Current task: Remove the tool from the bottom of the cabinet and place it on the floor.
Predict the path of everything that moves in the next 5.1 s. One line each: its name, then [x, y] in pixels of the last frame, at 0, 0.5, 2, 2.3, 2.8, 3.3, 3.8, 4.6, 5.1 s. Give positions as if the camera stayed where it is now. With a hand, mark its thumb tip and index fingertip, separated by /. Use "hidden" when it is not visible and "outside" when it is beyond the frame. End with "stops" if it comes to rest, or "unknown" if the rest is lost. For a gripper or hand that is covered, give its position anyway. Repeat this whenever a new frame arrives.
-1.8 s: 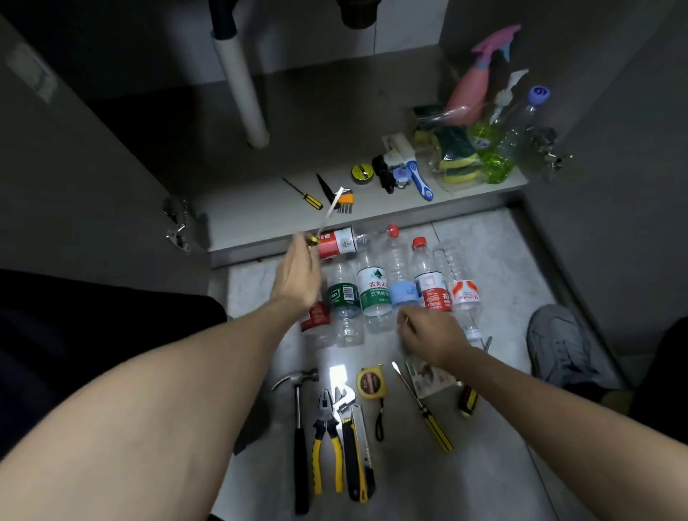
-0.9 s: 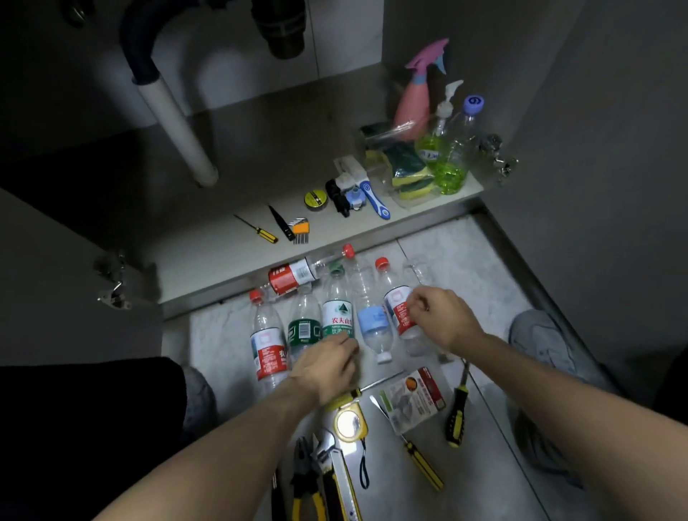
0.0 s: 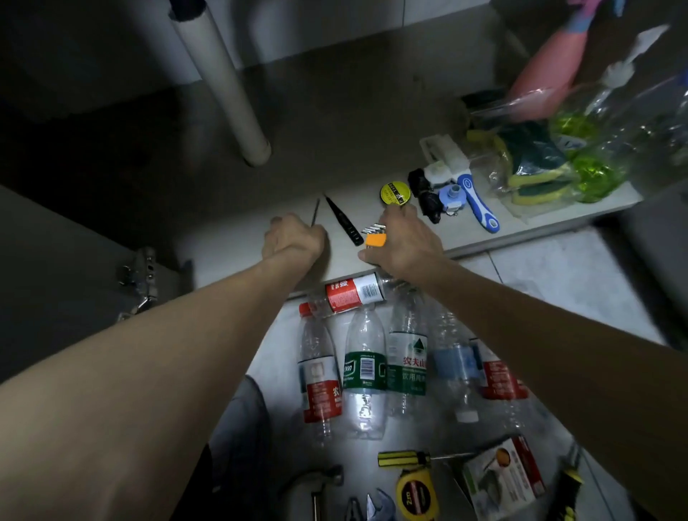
small yellow screwdriver: [315, 217] hidden [606, 301] stops
hex key set in orange holder: [375, 237] hidden [591, 399] stops
black pointed tweezers: [344, 220] [344, 220] [344, 221] [336, 205] [345, 278] [355, 390] [422, 482] [455, 489] [455, 489]
blue-handled white brush: [466, 184] [466, 184] [470, 180] [472, 182] [441, 372] outside stops
left hand: [315, 228]/[301, 237] [397, 272]/[394, 282] [357, 227]/[341, 225] [352, 214]/[334, 225] [352, 306]/[338, 314] [354, 427]/[340, 426] outside [445, 444]/[456, 438] [391, 231]/[390, 204]
right hand: [362, 252]/[384, 218] [505, 322]/[507, 330] [481, 220]/[491, 202] [472, 214]/[483, 225] [476, 432]/[476, 428] outside [514, 451]/[505, 464] [509, 410]/[501, 420] [486, 214]/[476, 182]

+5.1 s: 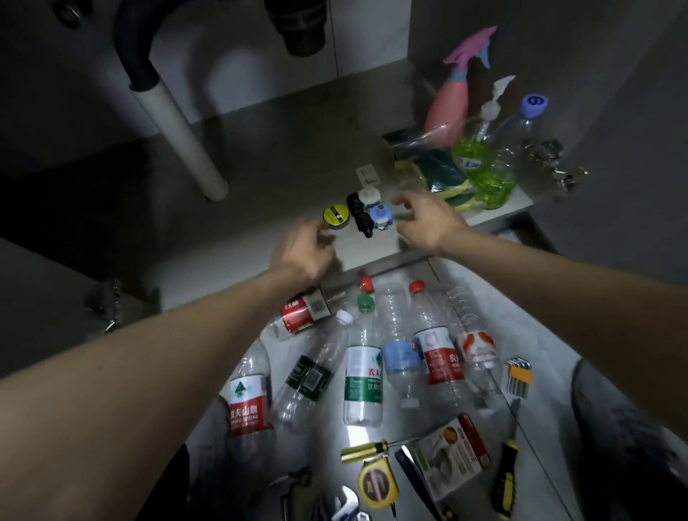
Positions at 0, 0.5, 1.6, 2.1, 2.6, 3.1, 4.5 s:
round yellow tape roll: [335, 216] [342, 235] [344, 504] stops
small blue tape roll: [381, 215] [392, 234] outside outside stops
black cord bundle: [360, 215] [360, 215] [360, 215] [360, 215] [360, 215] [355, 212] [399, 447]
small white tape roll: [369, 196] [369, 196] [369, 196] [369, 196] [369, 196] [369, 196] [472, 492]
left hand: [329, 245]/[328, 223] [342, 244]/[336, 231] [324, 500]/[325, 470] [324, 400]/[322, 405] [344, 256]/[338, 252] [364, 220]/[347, 208] [394, 488]/[390, 470]
right hand: [403, 224]/[394, 200] [389, 241]/[388, 233] outside [378, 434]/[369, 436] [429, 254]/[425, 244] [389, 214]/[388, 183] [464, 513]/[471, 487]

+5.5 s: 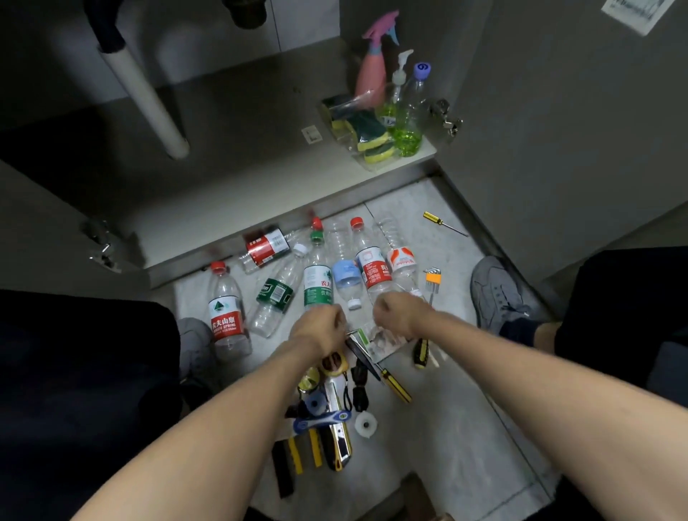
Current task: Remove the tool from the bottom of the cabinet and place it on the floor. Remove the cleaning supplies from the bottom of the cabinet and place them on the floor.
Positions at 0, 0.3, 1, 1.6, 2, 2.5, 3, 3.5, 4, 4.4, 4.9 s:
bagged green and yellow sponge: [367, 130] [367, 130] [362, 120] [393, 200] [356, 209] [348, 238] [358, 242] stops
bagged green and yellow sponge: [339, 108] [339, 108] [339, 108] [338, 108] [318, 129] [289, 248] stops
bagged green and yellow sponge: [377, 153] [377, 153] [377, 153] [377, 153] [377, 153] [377, 153] [367, 138] [364, 150] [353, 280] [347, 287] [347, 287]
blue-capped bottle of green liquid: [413, 113] [413, 113] [413, 113] [413, 113] [413, 113] [413, 113] [411, 111] [410, 125] [423, 187] [437, 182] [435, 179]
left hand: [343, 323]/[343, 324] [321, 237]/[324, 237] [333, 131]/[332, 122] [369, 124]/[348, 126] [326, 149]/[318, 150] [299, 266]/[291, 265] [372, 135]/[358, 126] [373, 160]/[362, 147] [354, 291]/[358, 264] [386, 135]/[384, 118] [401, 76]/[402, 72]
right hand: [378, 313]/[381, 321] [397, 184]/[398, 189] [357, 136]/[370, 119] [393, 214]/[402, 197] [359, 223]/[366, 208] [361, 231]/[359, 235] [412, 101]/[432, 76] [405, 101]/[424, 96] [414, 160]/[433, 161] [438, 149]/[446, 151] [439, 151]/[440, 155]

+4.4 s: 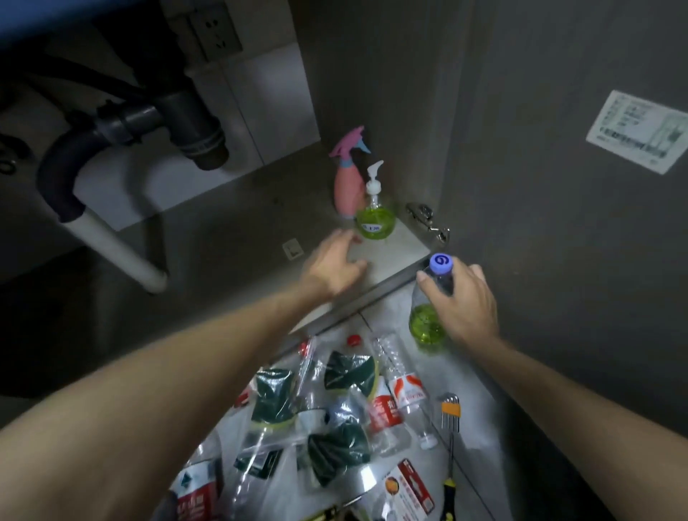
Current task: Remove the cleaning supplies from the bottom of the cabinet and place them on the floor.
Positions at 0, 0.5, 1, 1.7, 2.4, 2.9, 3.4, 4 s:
blue-capped bottle of green liquid: [432, 305] [430, 301] [455, 360] stops
green soap pump bottle: [374, 216] [380, 217] [416, 312] [417, 314] [421, 318] [384, 308] [263, 417] [270, 502]
pink spray bottle: [348, 180] [348, 180] [348, 180] [348, 180] [353, 197] [264, 346] [136, 473] [159, 475]
left hand: [361, 262]/[358, 240] [374, 190]/[375, 186] [415, 279]/[410, 277] [364, 206]/[370, 200] [345, 169]/[342, 169] [233, 326]/[235, 320] [97, 480]/[82, 479] [108, 485]/[96, 481]
right hand: [422, 275]/[434, 274] [425, 277]/[429, 276] [455, 341]/[457, 335] [423, 283]/[417, 267] [419, 290]/[420, 289] [380, 273]/[390, 274] [217, 375]/[236, 376] outside/[233, 512]

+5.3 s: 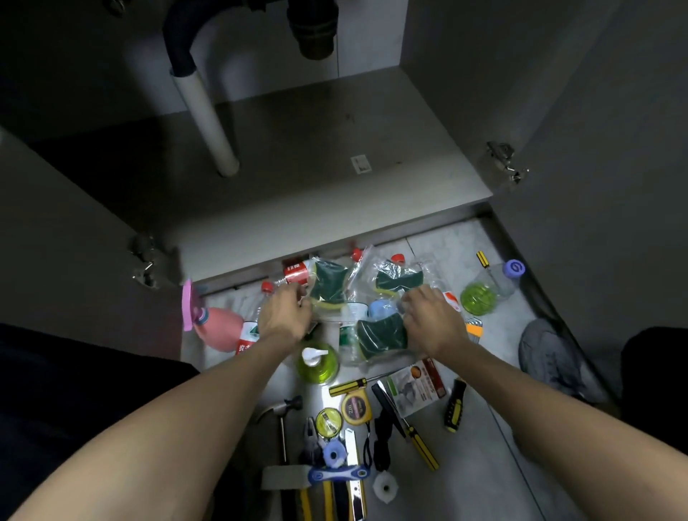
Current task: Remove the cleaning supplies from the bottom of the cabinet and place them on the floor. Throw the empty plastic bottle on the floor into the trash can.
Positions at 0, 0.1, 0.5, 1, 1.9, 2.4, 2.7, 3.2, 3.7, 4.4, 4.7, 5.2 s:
empty bottle with red cap and red label: [253, 331] [253, 331] [259, 328] [253, 337] [286, 273] [405, 162] [527, 134] outside outside hidden hidden hidden
empty bottle with white cap and orange-white label: [449, 300] [449, 300] [435, 298] [443, 300] [466, 245] [599, 103] outside outside outside hidden hidden hidden
left hand: [307, 297]/[304, 295] [301, 304]/[296, 300] [265, 356]/[247, 341] [274, 372]/[248, 348] [308, 320]/[254, 312] [458, 223]/[400, 189] [630, 176]/[561, 132] outside outside [599, 261]/[576, 274] [336, 263]/[335, 272] [295, 337]/[279, 319]
right hand: [408, 312]/[403, 302] [405, 313]/[399, 303] [438, 311]/[440, 297] [432, 311]/[455, 310] [477, 249]/[511, 236] [662, 25]/[678, 34] outside outside outside outside [394, 263]/[388, 270] [430, 344]/[435, 334]

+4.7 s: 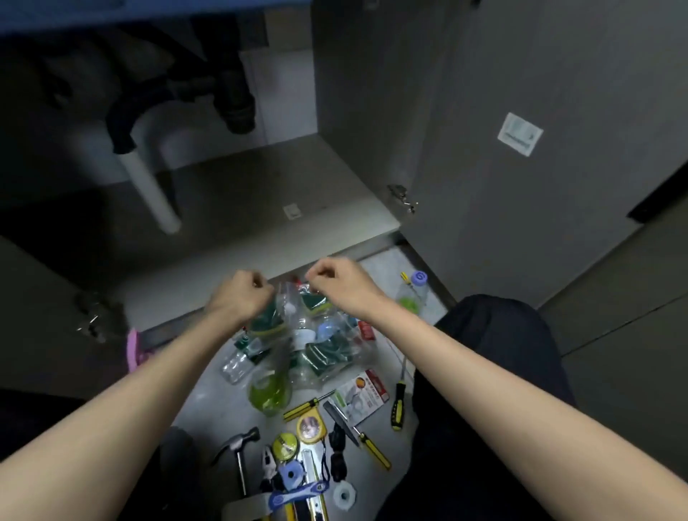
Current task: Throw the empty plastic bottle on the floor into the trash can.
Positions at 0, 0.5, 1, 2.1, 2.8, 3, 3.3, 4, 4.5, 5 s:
bagged green and yellow sponge: [326, 353] [326, 353] [326, 353] [326, 353] [326, 353] [326, 353] [326, 353] [326, 353] [326, 353] [323, 375]
empty bottle with white cap and dark green label: [249, 350] [245, 347] [246, 359] [291, 255] [638, 364] outside outside hidden hidden hidden
empty bottle with red cap and red-white label: [363, 328] [356, 323] [357, 324] [382, 249] outside outside outside hidden hidden hidden
left hand: [268, 288]/[268, 295] [244, 369]/[228, 356] [245, 375]/[228, 367] [309, 245]/[276, 205] [673, 366]/[631, 281] outside outside [385, 223]/[382, 232] [237, 350]/[230, 352] [249, 330]/[241, 315]
right hand: [311, 279]/[306, 284] [366, 353]/[370, 345] [354, 354]/[362, 352] [384, 224]/[403, 198] outside outside outside [471, 246]/[454, 251] [335, 327]/[336, 333] [328, 372]/[328, 364]

